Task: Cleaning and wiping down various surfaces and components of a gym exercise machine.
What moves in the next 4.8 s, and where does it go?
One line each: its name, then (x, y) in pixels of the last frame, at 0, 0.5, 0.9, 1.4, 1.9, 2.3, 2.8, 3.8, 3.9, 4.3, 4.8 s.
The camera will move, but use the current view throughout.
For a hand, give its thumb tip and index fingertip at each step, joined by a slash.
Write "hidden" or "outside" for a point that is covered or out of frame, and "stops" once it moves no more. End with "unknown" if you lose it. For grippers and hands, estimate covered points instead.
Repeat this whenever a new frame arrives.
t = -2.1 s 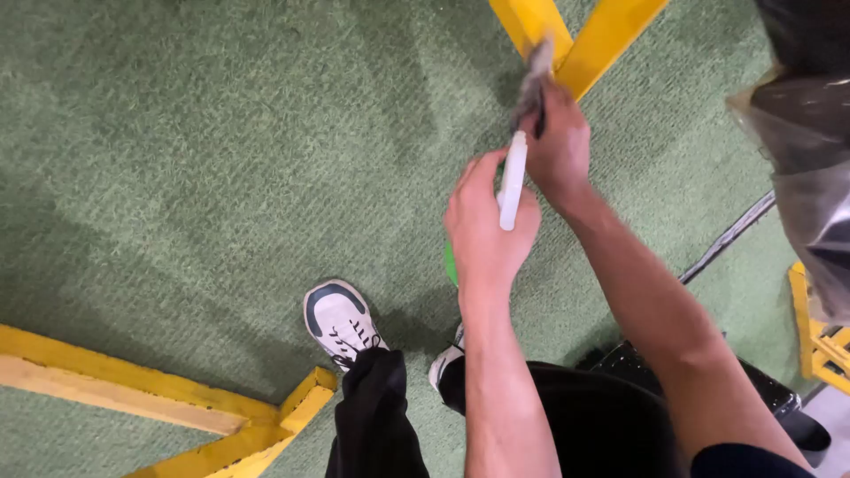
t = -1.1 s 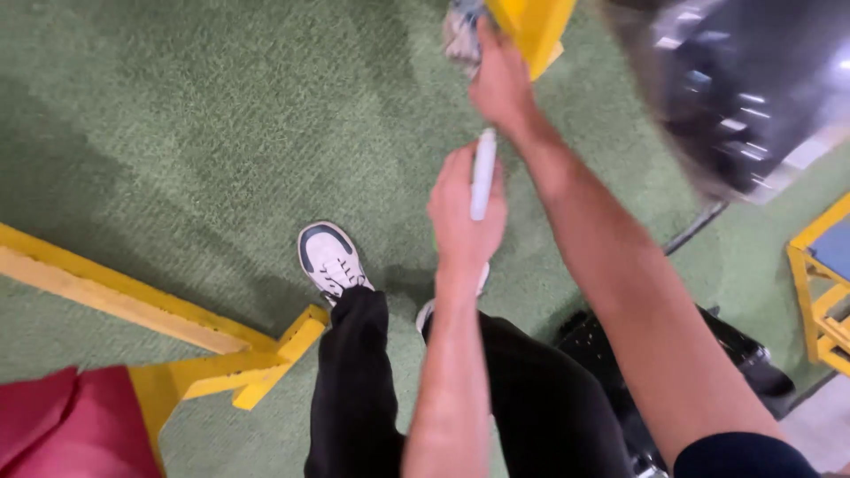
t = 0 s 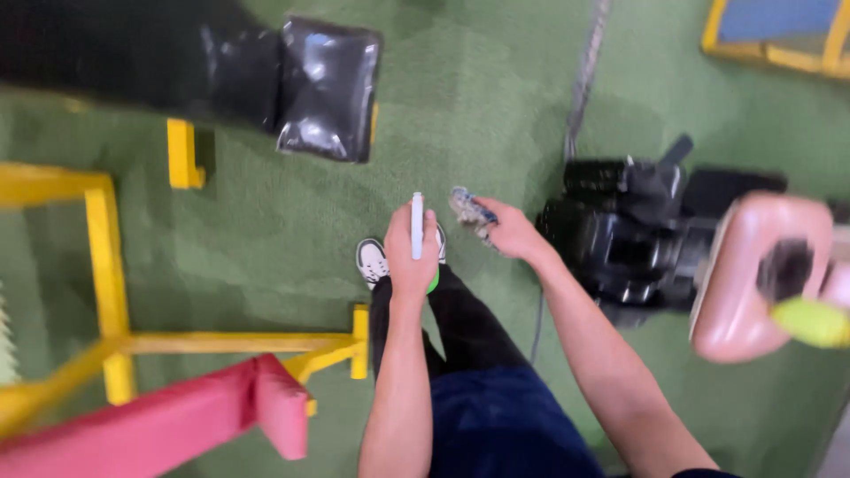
green spray bottle with white nozzle: (420, 239) (538, 279) (713, 328) (817, 329) (730, 305) (751, 302) (677, 256) (347, 181) (353, 190) (340, 186) (342, 169)
grey and blue cleaning rag: (471, 212) (597, 272) (743, 336) (824, 333) outside outside (775, 220) (318, 41) (299, 45) (277, 71) (311, 85)
yellow spray bottle with white nozzle: (813, 321) (813, 321) (813, 321) (813, 321) (834, 312) outside (755, 186) (292, 23) (273, 30) (255, 60) (268, 55)
dark brown round duster: (786, 270) (786, 270) (786, 270) (786, 270) (786, 270) (816, 246) (696, 162) (283, 85) (284, 100) (269, 109) (263, 101)
left hand: (429, 214)/(419, 202) (570, 266)/(567, 241) (732, 328)/(746, 309) (830, 325)/outside (762, 301)/(754, 281) (785, 290)/(785, 259) (704, 230)/(699, 185) (335, 134)/(300, 119) (342, 149)/(308, 129) (332, 154)/(296, 129) (334, 139)/(301, 103)
right hand: (478, 226)/(475, 198) (608, 295)/(613, 260) (747, 358)/(759, 334) outside outside outside (802, 205)/(801, 187) (314, 15)/outside (292, 20)/(273, 2) (271, 51)/(255, 38) (303, 65)/(300, 22)

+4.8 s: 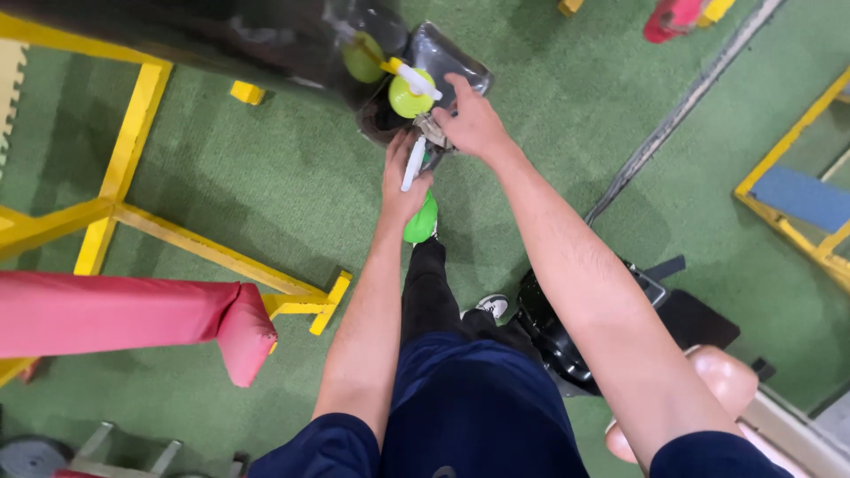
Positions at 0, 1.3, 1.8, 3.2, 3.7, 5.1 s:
green spray bottle with white nozzle: (420, 202) (618, 415) (594, 372) (584, 347) (584, 346) (594, 337)
grey and blue cleaning rag: (433, 129) (636, 410) (603, 381) (627, 348) hidden hidden
left hand: (426, 175)/(414, 132) (633, 414)/(636, 399) (610, 380)/(615, 374) (590, 348)/(601, 342) (590, 349)/(602, 343) (598, 336)/(611, 330)
right hand: (436, 113)/(450, 74) (638, 409)/(643, 405) (600, 383)/(609, 385) (619, 346)/(623, 345) (621, 356)/(624, 356) (630, 340)/(629, 340)

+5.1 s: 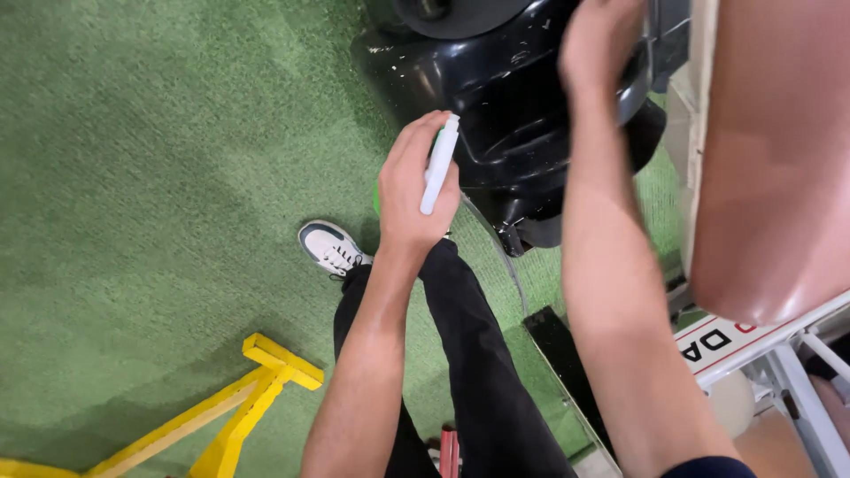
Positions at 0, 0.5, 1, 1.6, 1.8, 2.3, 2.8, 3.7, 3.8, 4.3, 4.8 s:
green spray bottle with white nozzle: (430, 179) (424, 181) (431, 208) (455, 263) (477, 269) (487, 254) (456, 274) (379, 269) (377, 274) (339, 250) (297, 245)
grey and blue cleaning rag: hidden (484, 47) (518, 83) (553, 119) (624, 69) (504, 146) (532, 121) (463, 151) (410, 98) (371, 71) (379, 77)
left hand: (442, 162)/(445, 115) (438, 162)/(440, 119) (443, 192)/(448, 150) (468, 241)/(467, 208) (497, 251)/(499, 220) (501, 230)/(498, 204) (463, 258)/(454, 228) (381, 251)/(363, 221) (383, 256)/(364, 225) (339, 234)/(321, 211) (299, 230)/(274, 209)
right hand: outside (488, 78)/(508, 36) (535, 11)/(565, 2) (553, 155)/(559, 119) (625, 60)/(616, 72) (498, 183)/(501, 154) (519, 160)/(534, 131) (451, 183)/(429, 164) (433, 121)/(411, 97) (357, 103)/(353, 79) (375, 116)/(373, 99)

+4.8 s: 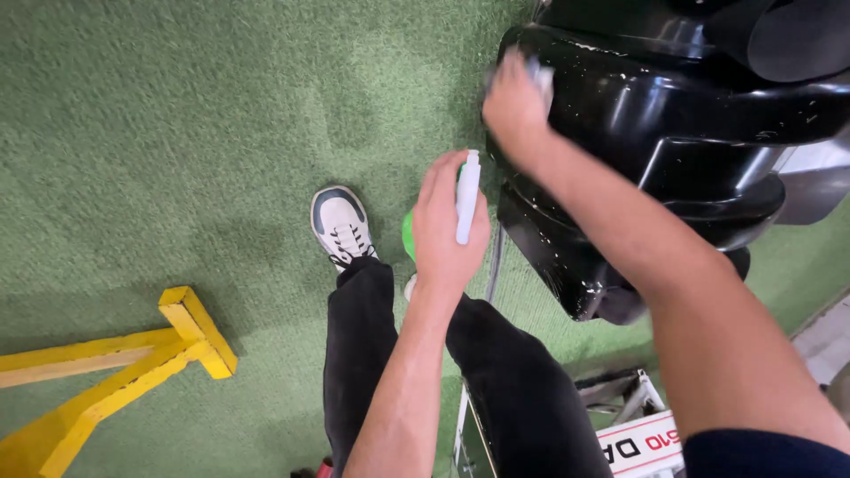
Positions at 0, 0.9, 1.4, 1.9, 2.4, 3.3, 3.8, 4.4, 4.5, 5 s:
green spray bottle with white nozzle: (461, 207) (481, 274) (529, 352) (569, 396) (517, 353) (494, 390) (470, 401) outside outside outside
grey and blue cleaning rag: (535, 80) (575, 117) (616, 87) (600, 262) (526, 212) (555, 271) (535, 240) outside outside outside
left hand: (472, 191)/(463, 153) (490, 257)/(484, 226) (540, 334)/(537, 305) (581, 377)/(577, 344) (525, 339)/(523, 311) (507, 375)/(502, 351) (482, 386)/(479, 361) outside outside outside
right hand: (507, 114)/(510, 97) (562, 160)/(559, 123) (600, 110)/(596, 80) (582, 293)/(567, 272) (517, 244)/(521, 220) (536, 305)/(538, 277) (527, 278)/(527, 252) outside outside outside

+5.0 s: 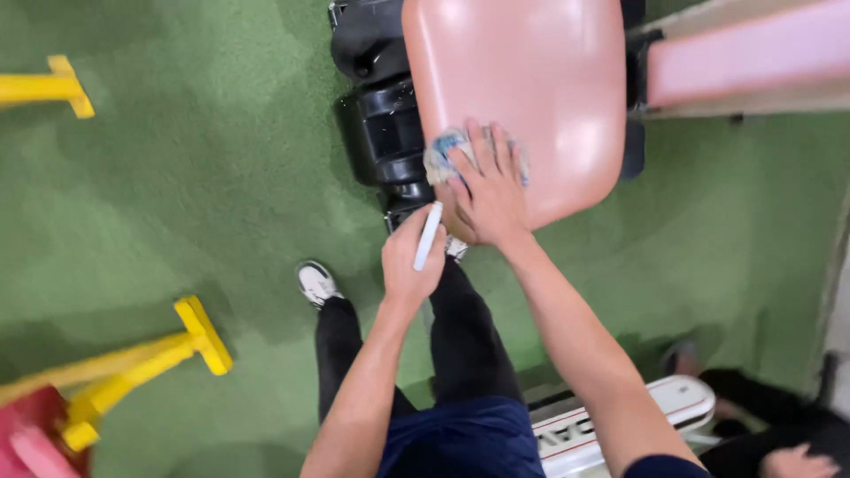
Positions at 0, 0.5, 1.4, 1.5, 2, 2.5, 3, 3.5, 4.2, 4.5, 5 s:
green spray bottle with white nozzle: (426, 240) (467, 211) (451, 175) (446, 180) (395, 192) (386, 183) (480, 169) (559, 143) (570, 151) stops
grey and blue cleaning rag: (465, 155) outside (490, 121) (486, 57) (464, 134) outside (522, 165) outside (580, 8) (599, 118) (598, 23)
left hand: (440, 226)/(433, 205) (472, 204)/(463, 174) (459, 148)/(444, 129) (455, 155)/(440, 132) (401, 169)/(392, 149) (397, 163)/(385, 139) (485, 98)/(481, 103) (558, 62)/(551, 86) (566, 83)/(566, 87) stops
right hand: (453, 179)/(453, 145) (441, 19)/outside (468, 155)/(470, 118) (467, 86)/(467, 51) (455, 172)/(427, 135) outside (510, 199)/(513, 167) outside outside (600, 147)/(602, 117) outside

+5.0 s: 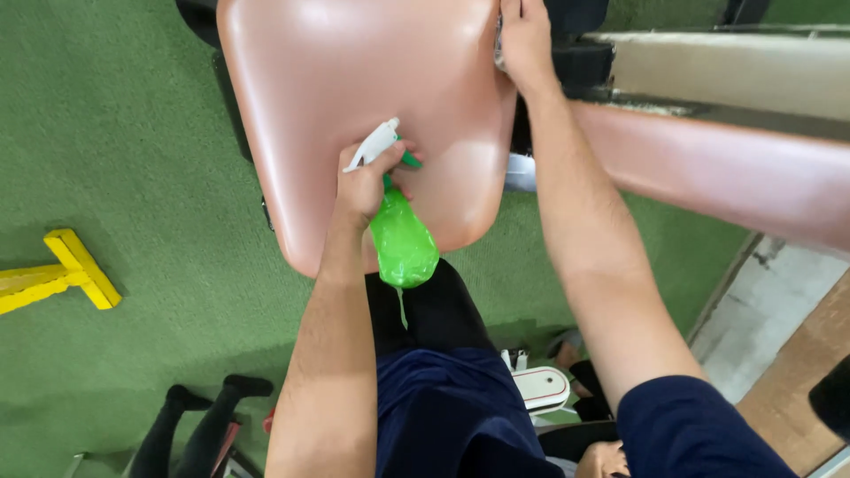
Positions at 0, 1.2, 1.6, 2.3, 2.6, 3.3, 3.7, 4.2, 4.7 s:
green spray bottle with white nozzle: (398, 219) (307, 361) (321, 366) (355, 408) (522, 349) (618, 262) (567, 255) (541, 246) (513, 254)
grey and blue cleaning rag: (501, 48) (312, 234) (496, 202) (408, 287) (571, 255) (746, 174) (596, 91) (568, 147) (553, 111)
left hand: (400, 145)/(412, 149) (292, 327)/(299, 310) (328, 327)/(333, 313) (375, 368)/(376, 350) (561, 325)/(554, 313) (646, 242)/(643, 222) (588, 236)/(580, 214) (561, 228)/(554, 209) (529, 239)/(525, 217)
right hand: outside (320, 255)/(310, 237) (490, 215)/(506, 198) (426, 265)/(405, 261) (581, 250)/(568, 236) (717, 216)/(736, 179) (564, 125)/(567, 86) (581, 179)/(561, 152) (530, 144)/(532, 107)

